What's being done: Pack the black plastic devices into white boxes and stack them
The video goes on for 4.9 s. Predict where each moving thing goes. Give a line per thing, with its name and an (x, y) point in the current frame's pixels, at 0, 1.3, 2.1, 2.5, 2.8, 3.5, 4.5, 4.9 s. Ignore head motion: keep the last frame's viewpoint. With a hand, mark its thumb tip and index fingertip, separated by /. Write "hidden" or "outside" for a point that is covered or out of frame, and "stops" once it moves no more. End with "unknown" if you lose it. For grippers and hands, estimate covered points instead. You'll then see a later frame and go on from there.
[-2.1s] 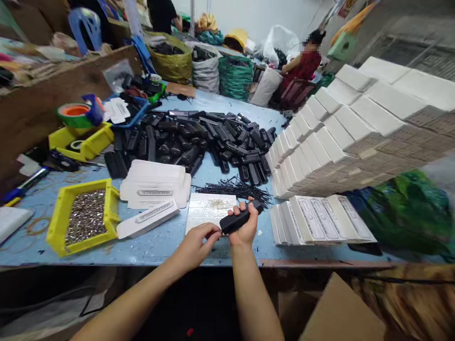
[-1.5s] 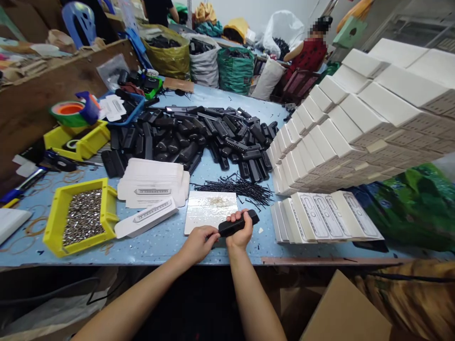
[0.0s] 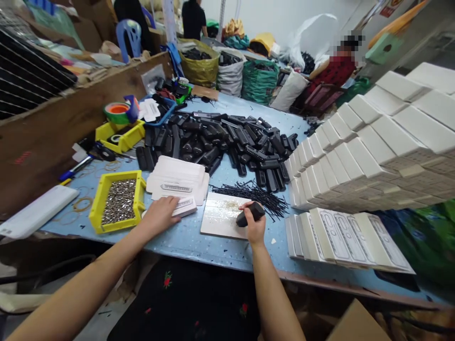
black plastic device: (250, 214) (182, 221) (205, 224) (205, 225) hidden hidden hidden hidden
white printed box: (178, 207) (181, 224) (203, 227) (203, 228) (207, 228) (204, 228) (366, 236) (366, 239)
left hand: (182, 218)/(181, 202) (186, 233)/(185, 217) (204, 235)/(201, 208) (205, 236)/(200, 208) (207, 240)/(208, 219) (211, 236)/(202, 202) unknown
right hand: (244, 209)/(244, 207) (249, 180)/(246, 181) (223, 212)/(222, 202) (210, 222)/(209, 217) (217, 218)/(212, 207) (207, 226)/(202, 217) (360, 249)/(373, 237) (256, 164)/(261, 156)

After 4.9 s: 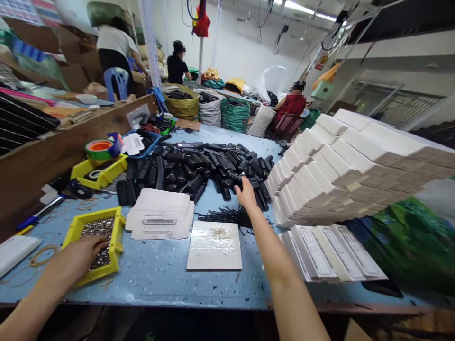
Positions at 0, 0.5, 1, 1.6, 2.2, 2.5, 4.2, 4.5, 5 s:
black plastic device: (237, 181) (221, 238) (227, 241) (225, 239) (240, 250) (236, 239) (228, 245) (230, 244) (208, 252)
white printed box: hidden hidden (161, 217) (161, 217) (161, 217) (165, 220) (161, 304) (164, 292) (182, 256)
left hand: (108, 238)/(105, 248) (167, 244)/(168, 245) (202, 244)/(200, 242) (208, 246)/(202, 245) (181, 245)/(182, 232) (159, 234)/(163, 222) (184, 282)/(179, 246) (178, 260)/(170, 242) (173, 246)/(182, 242)
right hand: (238, 189)/(241, 181) (232, 229)/(231, 218) (240, 229)/(236, 230) (242, 225)/(239, 229) (231, 241)/(233, 243) (239, 225)/(240, 226) (225, 255)/(222, 239) (232, 235)/(239, 232) (208, 267)/(219, 246)

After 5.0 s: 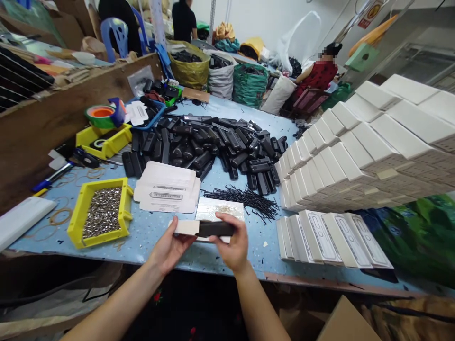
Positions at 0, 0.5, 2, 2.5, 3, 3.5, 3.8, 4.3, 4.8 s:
black plastic device: (213, 228) (184, 233) (198, 224) hidden hidden hidden hidden hidden hidden
white printed box: (187, 228) (182, 237) (195, 229) (196, 230) (195, 244) (318, 230) (316, 236) stops
black plastic device: hidden hidden hidden hidden hidden hidden (245, 161) (243, 183) (233, 219)
left hand: (179, 218)/(188, 216) (186, 247)/(181, 224) (197, 238)/(197, 216) (198, 242)/(194, 208) (195, 230)/(189, 205) (115, 205)/(114, 210) (111, 207)/(112, 211) (178, 215)/(177, 214) (210, 228)/(203, 226)
right hand: (213, 242)/(225, 223) (224, 186)/(223, 186) (213, 219)/(212, 216) (195, 237)/(189, 224) (192, 260)/(214, 220) (301, 221)/(305, 209) (242, 172)/(242, 159) (236, 189)/(238, 185) (247, 209)/(241, 209)

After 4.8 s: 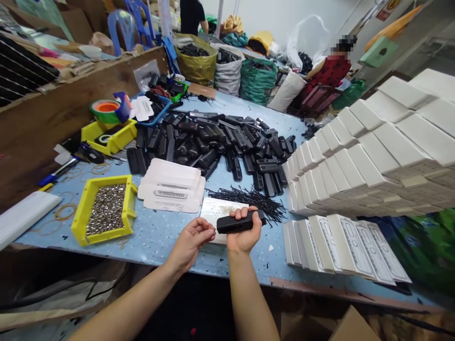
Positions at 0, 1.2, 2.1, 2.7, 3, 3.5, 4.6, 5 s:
black plastic device: (240, 223) (236, 221) (232, 222) (233, 223) (235, 221) (235, 221) (216, 230) (186, 225)
white printed box: (171, 191) (170, 193) (166, 203) (172, 204) (185, 253) (196, 263) (187, 226) (185, 227)
left hand: (215, 231)/(208, 228) (170, 208)/(174, 193) (166, 211)/(174, 197) (172, 217)/(180, 211) (194, 252)/(203, 250) (206, 268)/(211, 235) (179, 216)/(187, 210) (190, 238)/(184, 216)
right hand: (254, 213)/(248, 211) (236, 209)/(245, 202) (234, 211)/(237, 207) (240, 212)/(242, 207) (197, 244)/(195, 226) (219, 237)/(209, 225) (210, 247)/(228, 225) (207, 191)/(206, 190)

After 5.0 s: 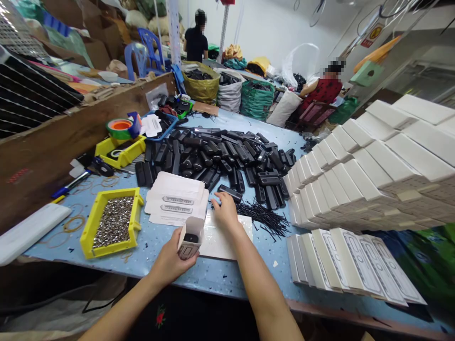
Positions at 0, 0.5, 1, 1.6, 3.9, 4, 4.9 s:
white printed box: (190, 240) (191, 236) (199, 240) (203, 242) (371, 261) stops
black plastic device: hidden hidden hidden hidden (279, 192) (269, 201) (254, 241)
left hand: (195, 251)/(189, 229) (197, 244)/(192, 222) (201, 250)/(199, 224) (208, 252)/(200, 219) (122, 215)/(121, 218) unknown
right hand: (211, 204)/(210, 203) (240, 212)/(239, 215) (209, 234)/(210, 230) (218, 226)/(211, 221) (274, 202)/(277, 198) (269, 211)/(271, 205) (266, 232)/(259, 230)

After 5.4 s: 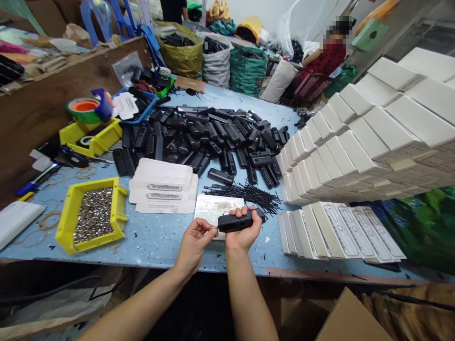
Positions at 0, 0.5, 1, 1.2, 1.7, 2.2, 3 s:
black plastic device: (240, 221) (232, 218) (229, 217) (231, 214) (231, 214) (231, 214) (216, 223)
white printed box: (164, 196) (164, 196) (164, 196) (178, 244) (201, 229) (195, 242) (187, 225)
left hand: (217, 228)/(208, 227) (207, 226)/(204, 222) (169, 208)/(169, 203) (190, 232)/(197, 231) (193, 252)/(199, 232) (208, 247)/(203, 202) (186, 232)/(178, 213)
right hand: (254, 211)/(248, 210) (244, 212)/(242, 212) (228, 204)/(238, 195) (200, 225)/(201, 207) (210, 237)/(206, 229) (208, 234)/(199, 222) (198, 234)/(204, 212)

